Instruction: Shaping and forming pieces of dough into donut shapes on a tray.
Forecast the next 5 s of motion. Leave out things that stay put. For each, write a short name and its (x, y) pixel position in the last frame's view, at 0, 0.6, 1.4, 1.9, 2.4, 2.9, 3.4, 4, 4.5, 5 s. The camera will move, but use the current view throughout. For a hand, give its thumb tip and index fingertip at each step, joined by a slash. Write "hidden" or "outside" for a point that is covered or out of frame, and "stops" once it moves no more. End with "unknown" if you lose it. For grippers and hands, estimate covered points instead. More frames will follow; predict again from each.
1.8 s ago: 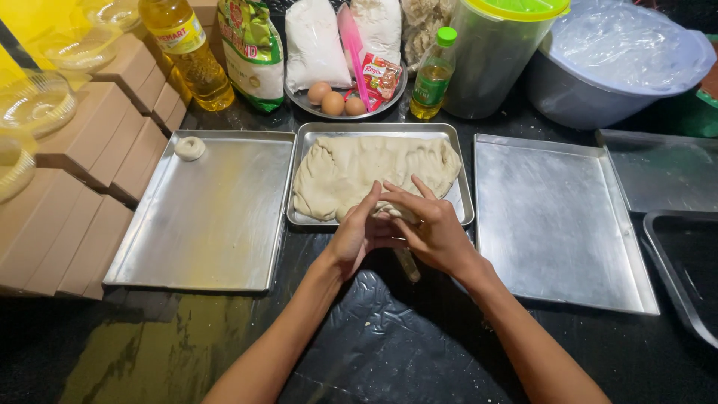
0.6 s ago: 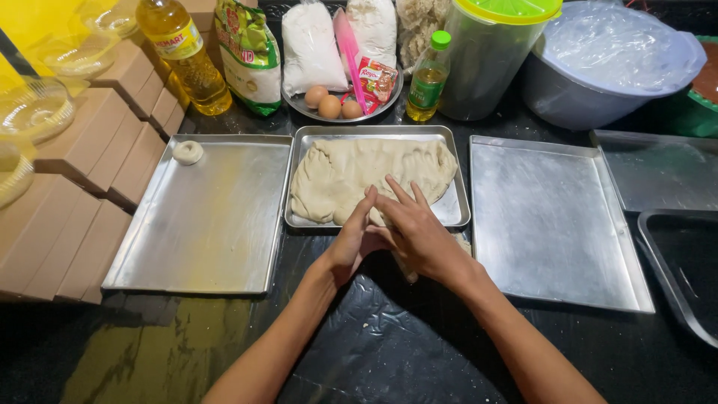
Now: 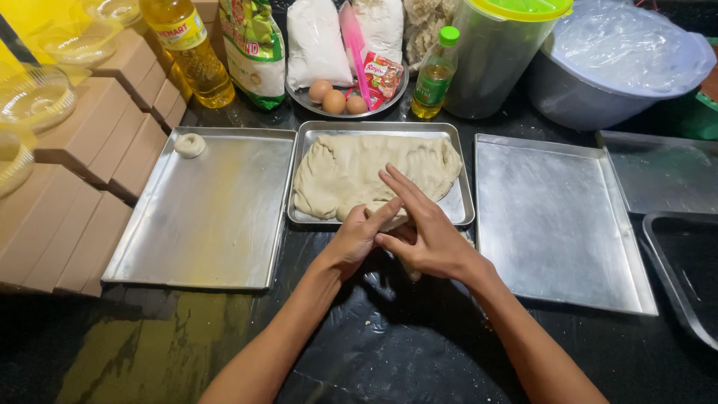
small piece of dough: (392, 220) (370, 207) (373, 207) (391, 226) (392, 227) (379, 225) (395, 214) (414, 201) (403, 204) (405, 202)
left hand: (396, 202)/(411, 220) (389, 202)/(398, 217) (393, 203)/(402, 207) (395, 201)/(409, 231) (405, 216)/(419, 206) (369, 182)/(394, 205) (343, 181)/(397, 176) (331, 174)/(381, 174) (346, 175)/(384, 174) (348, 178)/(385, 179)
right hand: (380, 241)/(380, 172) (393, 220)/(377, 180) (396, 224)/(394, 164) (411, 192)/(404, 166) (419, 184)/(414, 167) (394, 204)/(388, 182) (374, 221)/(369, 194) (406, 195)/(401, 178) (397, 195)/(375, 195) (394, 198)/(376, 203)

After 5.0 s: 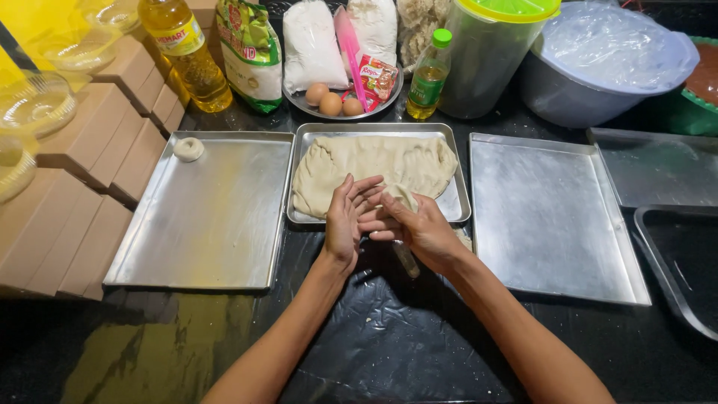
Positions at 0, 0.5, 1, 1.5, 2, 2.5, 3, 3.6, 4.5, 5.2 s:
small piece of dough: (401, 201) (395, 207) (397, 209) (368, 249) (382, 242) (394, 236) (380, 230) (375, 225) hidden hidden
left hand: (344, 178)/(380, 179) (350, 180)/(381, 179) (347, 181)/(379, 178) (333, 181)/(395, 181) (364, 203)/(427, 214) (394, 208)/(420, 212) (397, 202)/(406, 202) (366, 189)/(396, 211) (377, 195)/(391, 182) (367, 200)/(435, 206)
right hand: (389, 197)/(371, 202) (389, 197)/(365, 204) (400, 194)/(372, 194) (344, 262)/(347, 196) (389, 210)/(394, 172) (399, 198)/(402, 171) (410, 193)/(407, 176) (391, 206)/(386, 193) (411, 189)/(408, 198) (370, 231)/(372, 177)

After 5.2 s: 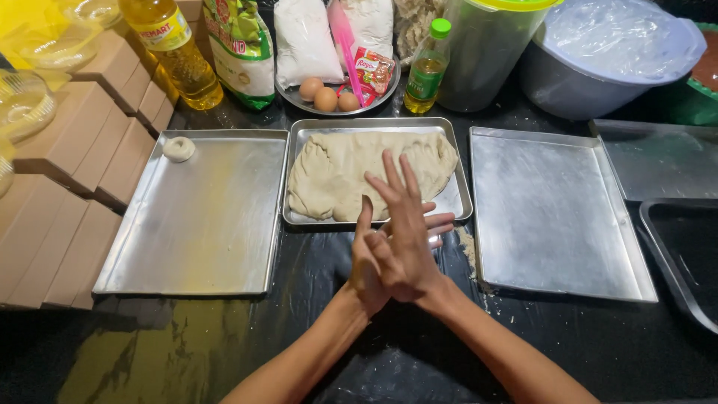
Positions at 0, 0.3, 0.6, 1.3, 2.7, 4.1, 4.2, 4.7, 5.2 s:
small piece of dough: hidden hidden hidden hidden (391, 237) (387, 229) (376, 225) (387, 214) (396, 203)
left hand: (365, 198)/(435, 203) (343, 191)/(401, 182) (309, 178)/(370, 160) (314, 183)/(369, 160) (345, 188)/(414, 184) (360, 195)/(411, 193) (338, 188)/(375, 172) (374, 201)/(436, 214) (399, 205)/(395, 175)
right hand: (368, 230)/(370, 175) (377, 211)/(371, 169) (328, 271)/(332, 201) (349, 238)/(356, 180) (393, 199)/(406, 158) (392, 199)/(402, 158) (368, 221)/(378, 170) (394, 214)/(401, 157) (417, 191)/(404, 174)

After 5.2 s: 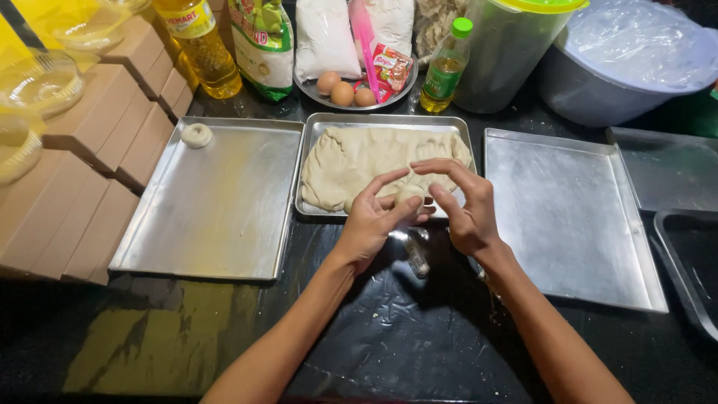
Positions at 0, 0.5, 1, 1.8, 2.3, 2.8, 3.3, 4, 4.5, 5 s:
small piece of dough: (411, 199) (397, 214) (404, 223) (416, 229) stops
left hand: (414, 200)/(410, 171) (405, 216)/(390, 177) (411, 232)/(393, 178) (414, 230)/(401, 184) (418, 242)/(401, 190) (415, 246)/(398, 186) (417, 238)/(401, 186) (419, 240)/(397, 186) (420, 246)/(400, 185) (418, 246)/(397, 184)
right hand: (433, 188)/(421, 169) (392, 233)/(387, 193) (398, 249)/(395, 197) (398, 236)/(407, 213) (394, 247)/(399, 220) (397, 248)/(389, 217) (397, 248)/(393, 214) (398, 247)/(393, 214) (402, 255)/(392, 213) (406, 257)/(393, 207)

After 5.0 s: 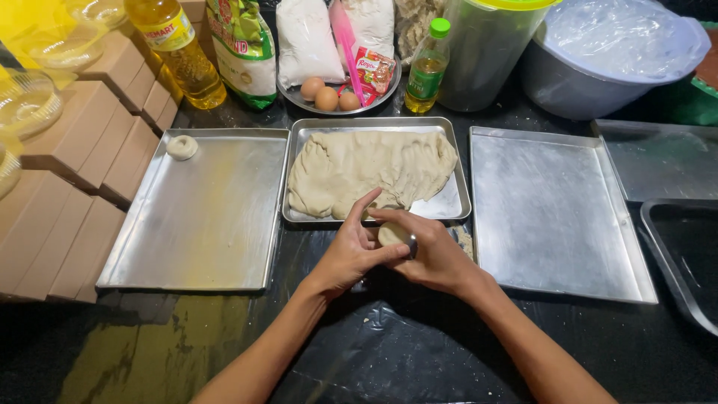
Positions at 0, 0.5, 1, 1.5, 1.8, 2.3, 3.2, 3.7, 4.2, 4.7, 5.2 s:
right hand: (390, 261)/(375, 213) (381, 256)/(377, 211) (385, 249)/(383, 213) (384, 250)/(377, 219) (382, 254)/(372, 225) (384, 257)/(372, 214) (381, 258)/(368, 227) (385, 255)/(374, 218) (383, 254)/(370, 226) (384, 266)/(367, 227) (377, 259)/(367, 218)

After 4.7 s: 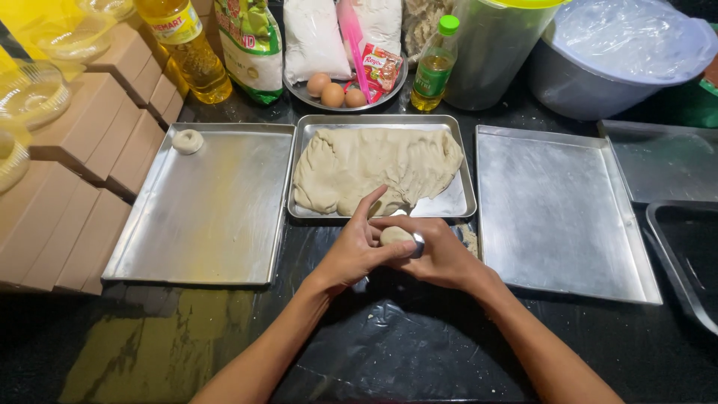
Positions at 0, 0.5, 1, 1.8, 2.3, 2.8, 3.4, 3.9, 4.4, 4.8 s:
left hand: (408, 248)/(384, 188) (408, 244)/(383, 186) (409, 245)/(383, 190) (410, 245)/(381, 184) (405, 241)/(377, 184) (412, 245)/(385, 186) (405, 242)/(382, 184) (402, 232)/(384, 183) (401, 231)/(384, 185) (406, 242)/(387, 187)
right hand: (390, 262)/(373, 223) (383, 255)/(374, 214) (388, 250)/(384, 227) (386, 251)/(378, 219) (394, 254)/(382, 203) (388, 249)/(383, 217) stops

